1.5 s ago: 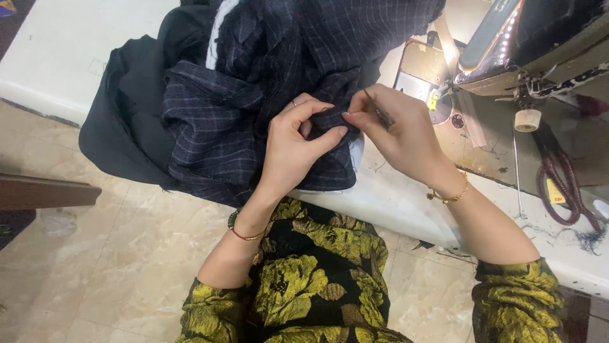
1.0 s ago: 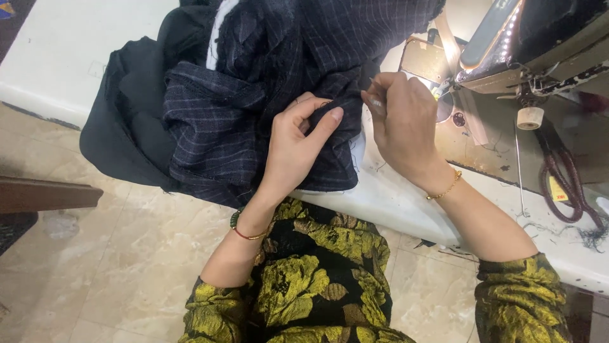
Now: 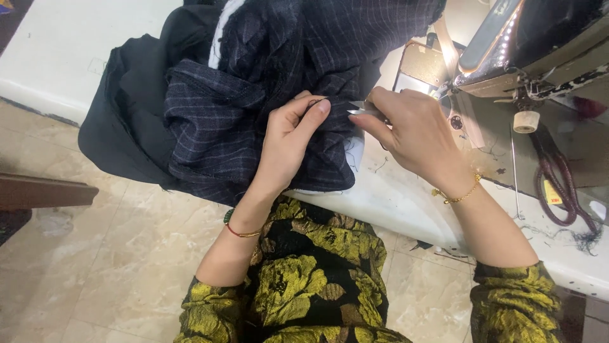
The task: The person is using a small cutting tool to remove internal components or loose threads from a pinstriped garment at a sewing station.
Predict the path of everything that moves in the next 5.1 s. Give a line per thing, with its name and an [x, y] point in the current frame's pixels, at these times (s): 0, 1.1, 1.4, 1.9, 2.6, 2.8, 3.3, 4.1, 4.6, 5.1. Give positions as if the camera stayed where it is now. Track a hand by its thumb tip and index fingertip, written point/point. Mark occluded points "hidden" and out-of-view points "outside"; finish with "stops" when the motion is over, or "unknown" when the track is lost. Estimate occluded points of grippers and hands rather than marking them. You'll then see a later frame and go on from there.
dark pinstriped garment: [276, 86] [275, 84] [277, 83] [279, 59] [308, 51] [311, 40] [325, 38] [318, 42] [317, 39] [320, 29]
small metal thread snips: [369, 111] [392, 126] [398, 139] [406, 92] [444, 131] [441, 121] [433, 117] [449, 106] [442, 101] [454, 99]
left hand: [325, 102]/[339, 112] [370, 162]/[376, 161] [376, 146]/[363, 150] [381, 70]/[352, 88] [416, 65]/[408, 81] [409, 67]/[403, 79] [412, 76]/[403, 92] [413, 79]/[407, 98] [411, 88]/[404, 106] [414, 75]/[405, 97]
right hand: [352, 117]/[377, 118] [372, 109]/[368, 105] [369, 116]/[376, 118] [396, 98]/[395, 67] [447, 107]/[440, 74] [445, 95]/[439, 63] [436, 96]/[434, 67] [428, 96]/[435, 91] [427, 89]/[430, 92] [448, 92]/[443, 96]

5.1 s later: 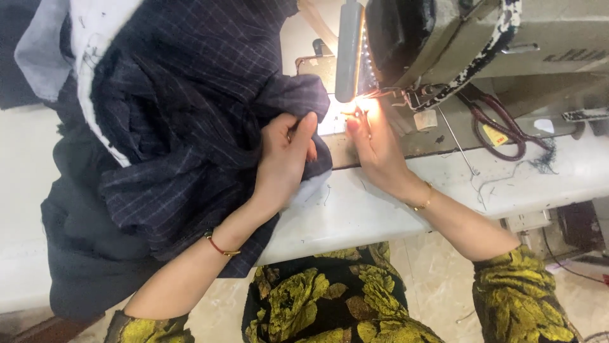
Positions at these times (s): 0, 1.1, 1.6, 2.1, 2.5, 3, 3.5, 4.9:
dark pinstriped garment: [200, 122] [206, 125] [204, 126] [203, 127] [205, 131] [194, 142] stops
small metal thread snips: [362, 119] [349, 149] [346, 147] [351, 127] [347, 134] [341, 143] [310, 135] hidden
left hand: [313, 116]/[317, 137] [308, 125]/[319, 129] [308, 125]/[319, 127] [308, 124]/[322, 137] [306, 134]/[310, 157] [265, 141]/[271, 156] [273, 144]/[278, 159] [263, 147]/[273, 160]
right hand: [353, 117]/[351, 119] [335, 129]/[324, 103] [338, 125]/[326, 105] [334, 131]/[335, 109] [330, 125]/[331, 127] [333, 152]/[331, 132] [302, 146]/[319, 135] [327, 145]/[322, 146]

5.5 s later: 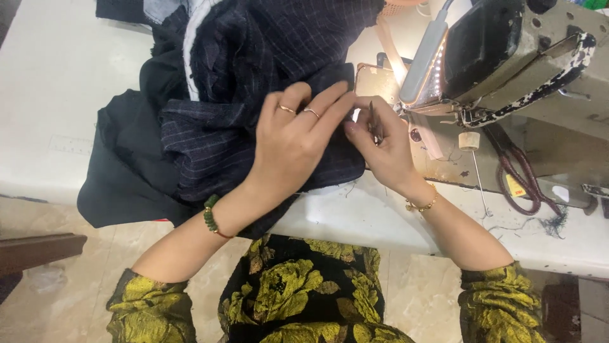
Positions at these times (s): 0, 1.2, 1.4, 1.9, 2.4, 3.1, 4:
dark pinstriped garment: [262, 93] [290, 118] stops
small metal thread snips: [375, 124] [398, 143] [406, 145] [391, 154] [389, 153] [396, 140] [398, 140]
left hand: [335, 101]/[350, 92] [367, 138]/[373, 135] [369, 136]/[375, 131] [363, 133]/[371, 131] [365, 137]/[370, 135] stops
right hand: [351, 123]/[348, 103] [386, 147]/[384, 127] [405, 144]/[388, 135] [388, 142]/[377, 114] [384, 141]/[375, 117] [374, 133]/[377, 124] [378, 129]/[381, 124]

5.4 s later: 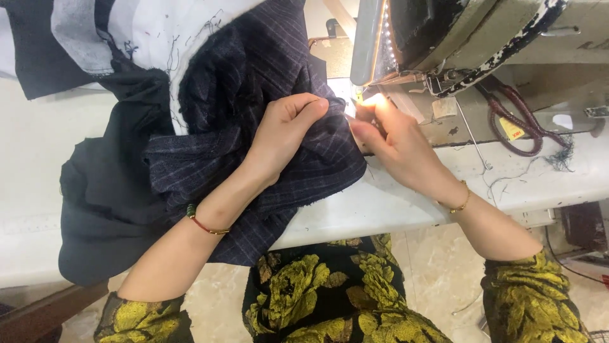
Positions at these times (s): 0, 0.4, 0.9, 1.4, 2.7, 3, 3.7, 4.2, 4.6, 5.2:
dark pinstriped garment: [243, 129] [242, 128] [241, 129] [241, 128] [241, 128] [242, 128] [213, 122] [209, 133] [169, 130] [106, 131]
small metal thread snips: [365, 118] [361, 118] [360, 118] [374, 120] [364, 118] [353, 112] hidden hidden hidden hidden
left hand: [319, 103]/[330, 116] [327, 103]/[335, 116] [325, 102]/[334, 116] [325, 102]/[334, 116] [325, 96]/[334, 103] [321, 98]/[332, 103] [294, 142]/[300, 147] [338, 221]/[351, 216] [164, 142]/[236, 181] outside
right hand: [356, 123]/[360, 126] [349, 126]/[358, 124] [348, 125]/[356, 124] [346, 116]/[348, 102] [363, 124]/[367, 115] [349, 122]/[357, 107] [315, 134]/[309, 113] [328, 125]/[295, 106] [265, 115]/[244, 105] outside

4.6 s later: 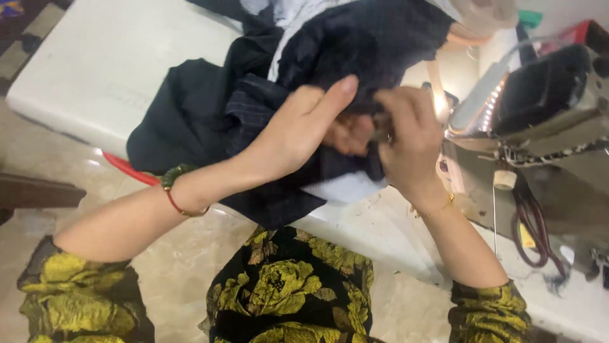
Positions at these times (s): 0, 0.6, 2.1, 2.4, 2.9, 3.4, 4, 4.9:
dark pinstriped garment: [328, 81] [275, 59] [284, 64] [280, 63] [284, 68] [282, 70] [281, 69] [280, 65]
small metal thread snips: hidden hidden [376, 136] [367, 149] [359, 148] [361, 149] [369, 123] [383, 109]
left hand: [354, 81]/[358, 140] outside [327, 108]/[328, 110] [322, 112]/[324, 118] [324, 118]/[324, 145] [325, 119]/[326, 142] [326, 121]/[335, 129] [329, 107]/[342, 119]
right hand: [383, 112]/[380, 96] outside [367, 109]/[351, 80] [351, 128]/[323, 95] [337, 128]/[325, 109] [337, 124]/[327, 110] [335, 116]/[341, 106] [372, 91]/[368, 93]

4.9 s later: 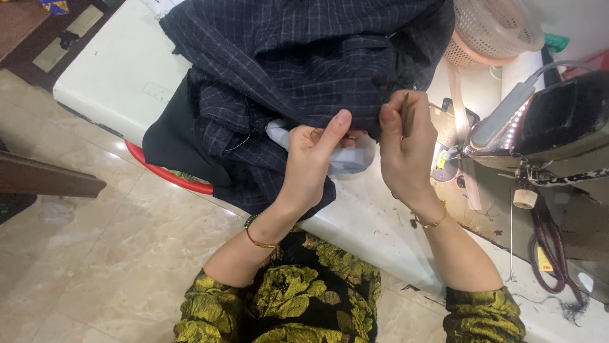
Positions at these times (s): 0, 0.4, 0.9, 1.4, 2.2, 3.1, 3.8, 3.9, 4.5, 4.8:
small metal thread snips: [402, 124] [389, 126] [377, 127] [410, 122] hidden [395, 156] [388, 153] [393, 151] [386, 130] [374, 138]
left hand: [349, 118]/[361, 131] [346, 113]/[361, 126] [343, 123]/[352, 147] [345, 120]/[351, 144] [365, 134]/[351, 103] [343, 114]/[352, 122] [346, 111]/[348, 134] [344, 111]/[345, 137] [346, 108]/[345, 137] [346, 105]/[349, 132]
right hand: [393, 105]/[388, 107] [371, 131]/[383, 113] [362, 135]/[377, 128] [414, 110]/[401, 106] [384, 117]/[386, 122] [374, 148]/[367, 177] [365, 144]/[373, 177] [374, 133]/[374, 168] [366, 129]/[370, 105] [371, 142]/[361, 116]

